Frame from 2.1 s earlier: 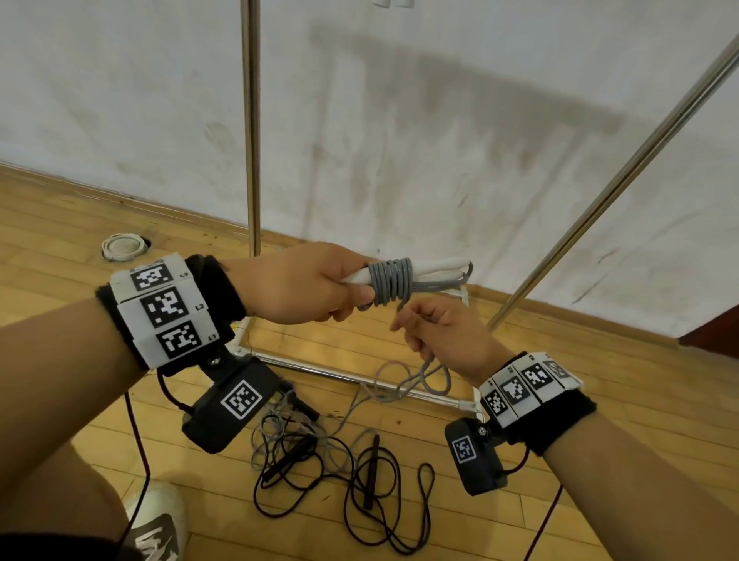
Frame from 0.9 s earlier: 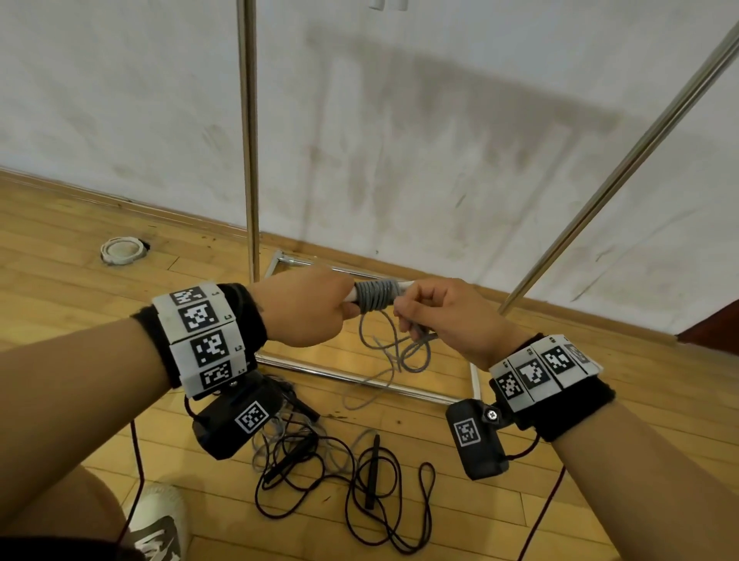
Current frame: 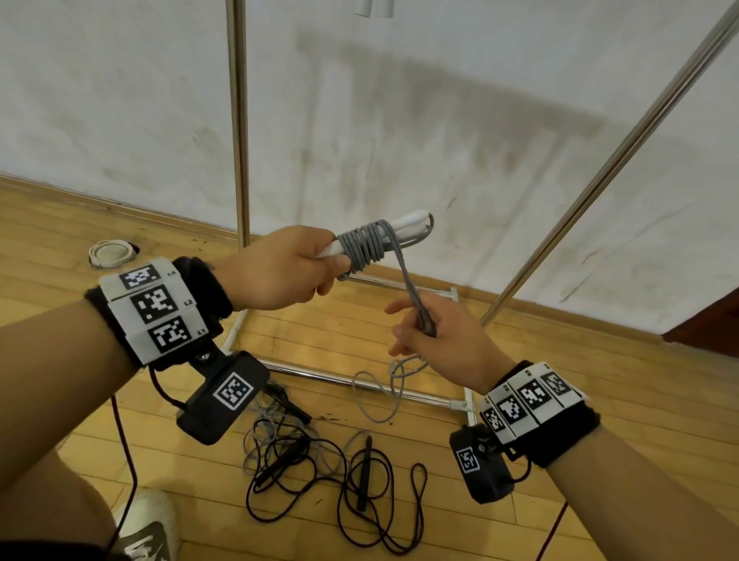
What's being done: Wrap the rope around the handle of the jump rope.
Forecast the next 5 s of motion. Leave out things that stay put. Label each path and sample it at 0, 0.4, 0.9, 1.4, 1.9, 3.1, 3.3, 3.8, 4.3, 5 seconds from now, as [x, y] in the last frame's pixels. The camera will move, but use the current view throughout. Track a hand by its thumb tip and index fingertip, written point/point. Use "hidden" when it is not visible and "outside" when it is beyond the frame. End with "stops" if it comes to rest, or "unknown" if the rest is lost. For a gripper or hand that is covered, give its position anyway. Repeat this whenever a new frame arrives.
gray jump rope with white handles: [367, 244] [345, 238] [354, 240] [379, 278] [366, 348] [358, 234] [345, 231] [356, 232] [377, 330] [365, 274]
left hand: [346, 256]/[338, 274] [327, 250]/[319, 269] [335, 254]/[327, 272] [350, 289]/[355, 304] [344, 350]/[325, 359] [337, 246]/[328, 268] [326, 243]/[318, 263] [330, 246]/[326, 265] [344, 335]/[331, 352] [335, 283]/[315, 295]
right hand: [394, 327]/[387, 313] [415, 281]/[389, 310] [391, 310]/[389, 317] [388, 311]/[386, 339] [404, 292]/[421, 308] [384, 330]/[388, 343] [391, 318]/[378, 314] [399, 303]/[375, 316] [400, 324]/[402, 331] [394, 284]/[392, 308]

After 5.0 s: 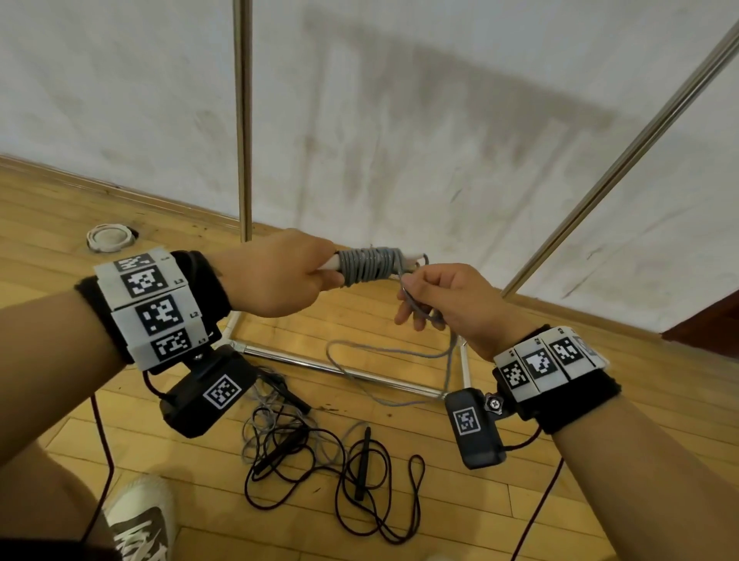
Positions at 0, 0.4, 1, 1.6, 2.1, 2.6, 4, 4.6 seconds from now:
gray jump rope with white handles: [372, 265] [373, 241] [367, 234] [369, 223] [386, 303] [370, 335] [384, 249] [394, 318]
left hand: [341, 273]/[321, 285] [344, 256]/[328, 267] [339, 247]/[327, 263] [341, 236]/[330, 257] [353, 307]/[343, 323] [345, 338]/[325, 342] [352, 259]/[339, 279] [360, 320]/[343, 332]
right hand: [401, 276]/[399, 300] [398, 292]/[385, 278] [401, 315]/[390, 287] [423, 265]/[387, 288] [407, 313]/[406, 326] [399, 292]/[406, 316] [409, 289]/[389, 284] [416, 328]/[416, 336]

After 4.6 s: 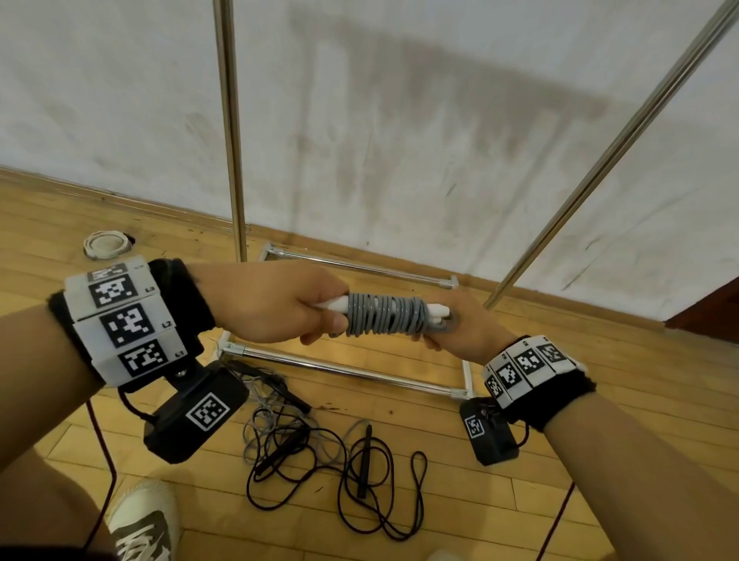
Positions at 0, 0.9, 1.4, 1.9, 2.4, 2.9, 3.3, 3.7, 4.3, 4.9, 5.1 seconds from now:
gray jump rope with white handles: [385, 315] [368, 275] [378, 257] [388, 315] [380, 354] [374, 267] [389, 250] [386, 277] [361, 285] [349, 280] [348, 282]
left hand: [348, 317]/[331, 330] [342, 288]/[321, 300] [348, 268]/[341, 286] [354, 316]/[334, 331] [350, 354]/[331, 359] [349, 278]/[341, 295] [357, 265]/[354, 283] [381, 252]/[355, 319] [397, 290]/[375, 301] [381, 287]/[342, 293] [380, 290]/[339, 295]
right hand: [409, 324]/[409, 332] [405, 279]/[399, 276] [399, 280]/[388, 300] [402, 328]/[406, 336] [399, 310]/[415, 319] [410, 288]/[398, 281] [401, 275]/[394, 295] [402, 302]/[405, 254] [358, 316]/[365, 290] [397, 287]/[387, 279] [391, 284]/[394, 278]

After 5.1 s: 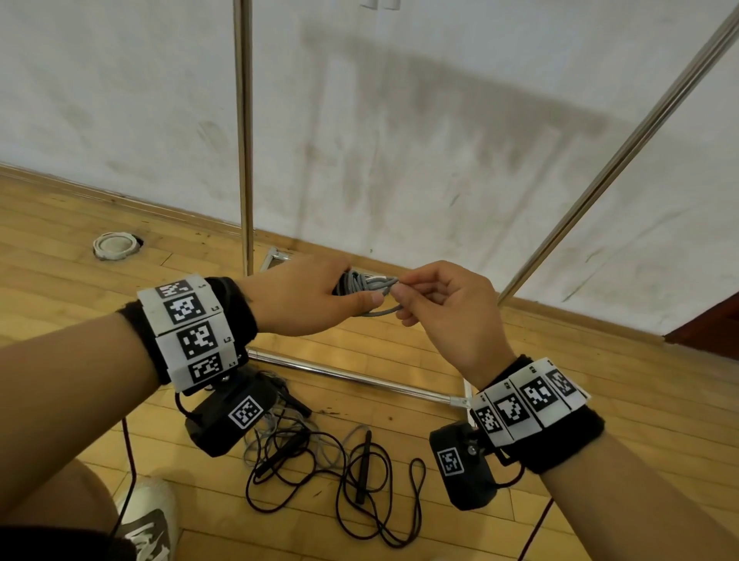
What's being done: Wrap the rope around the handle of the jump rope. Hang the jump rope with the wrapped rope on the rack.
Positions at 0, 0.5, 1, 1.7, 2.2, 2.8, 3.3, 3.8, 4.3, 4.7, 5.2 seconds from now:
gray jump rope with white handles: [356, 286] [357, 291] [361, 294] [367, 296] [361, 292] [364, 286] [362, 315] [368, 306] [386, 317] [427, 205] [494, 31]
left hand: [386, 293]/[347, 298] [383, 301]/[347, 299] [382, 302]/[347, 289] [399, 320]/[359, 300] [392, 302]/[361, 302] [396, 294]/[356, 290] [396, 265]/[375, 296] [383, 288]/[390, 294] [410, 248]/[431, 243] [482, 133]/[471, 146] outside
right hand: [396, 288]/[399, 282] [380, 295]/[379, 277] [382, 295]/[377, 288] [387, 293]/[393, 283] [389, 292]/[394, 281] [396, 272]/[393, 275] [398, 249]/[396, 248] [415, 230]/[412, 229] [456, 197]/[452, 189] [496, 153]/[510, 130] outside

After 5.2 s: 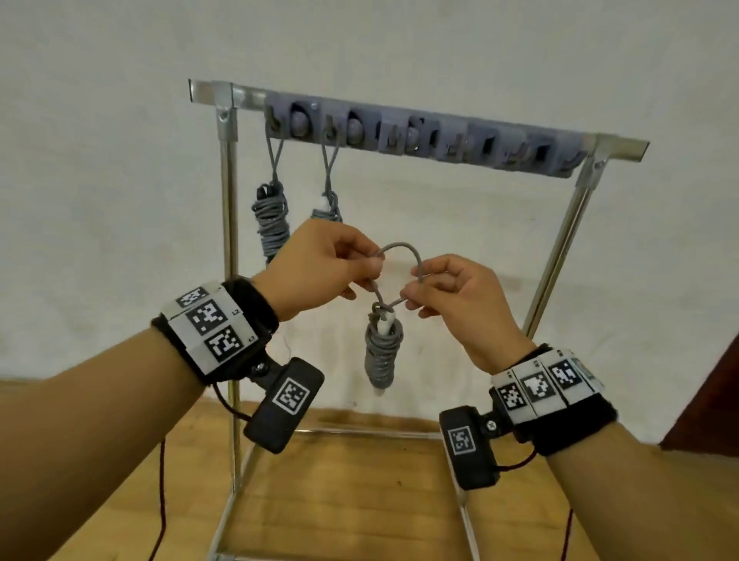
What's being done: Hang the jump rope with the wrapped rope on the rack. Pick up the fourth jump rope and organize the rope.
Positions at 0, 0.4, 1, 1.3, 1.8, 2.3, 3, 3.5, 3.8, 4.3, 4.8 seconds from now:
gray jump rope with white handles: [382, 349] [404, 240] [382, 247] stops
gray jump rope with black handles: outside outside outside outside outside outside [286, 544] outside outside [449, 535] outside
left hand: [377, 260]/[378, 261] [373, 123]/[382, 134] [375, 173]/[368, 166] [353, 335]/[352, 340] outside outside outside outside outside [308, 528]/[308, 552] [360, 469]/[348, 493]
right hand: [407, 287]/[413, 273] [418, 135]/[419, 131] [401, 184]/[408, 168] [382, 325]/[383, 318] outside outside outside [348, 521]/[350, 519] [402, 467]/[401, 473] [469, 425]/[461, 431] [367, 479]/[371, 478]

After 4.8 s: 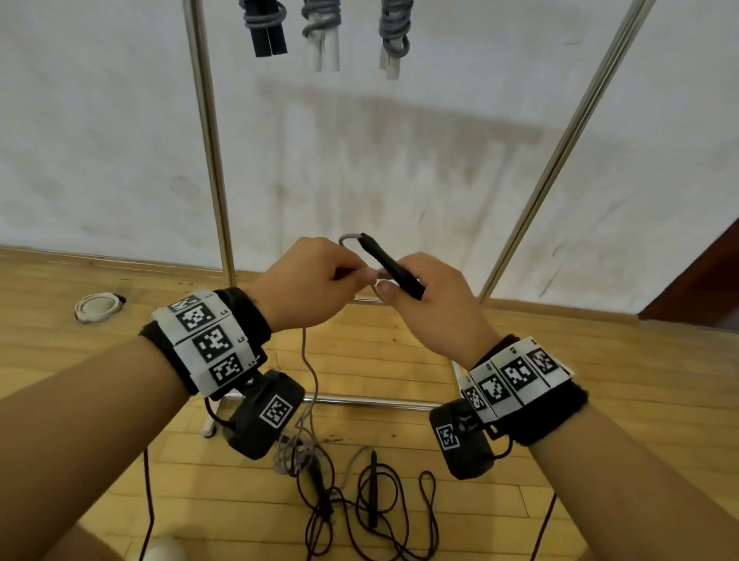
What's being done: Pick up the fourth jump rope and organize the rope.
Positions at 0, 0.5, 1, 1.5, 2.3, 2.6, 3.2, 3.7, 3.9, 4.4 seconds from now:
gray jump rope with black handles: [390, 266] [450, 203] [392, 260] [403, 226] [393, 259] [375, 265] [452, 229] [398, 282] [383, 280] [447, 218]
left hand: [373, 266]/[359, 292] [331, 316]/[327, 335] [348, 300]/[338, 316] [334, 301]/[331, 325] [357, 304]/[344, 321] [360, 297]/[356, 314] [343, 333]/[339, 349] [368, 304]/[355, 321] [372, 297]/[364, 315] [338, 348]/[332, 370]
right hand: [380, 278]/[383, 280] [427, 230]/[425, 246] [391, 293]/[388, 288] [393, 252]/[397, 265] [387, 286]/[387, 290] [370, 287]/[385, 307] [442, 239]/[438, 251] [390, 305]/[388, 294] [379, 303]/[382, 310] [436, 235]/[435, 243]

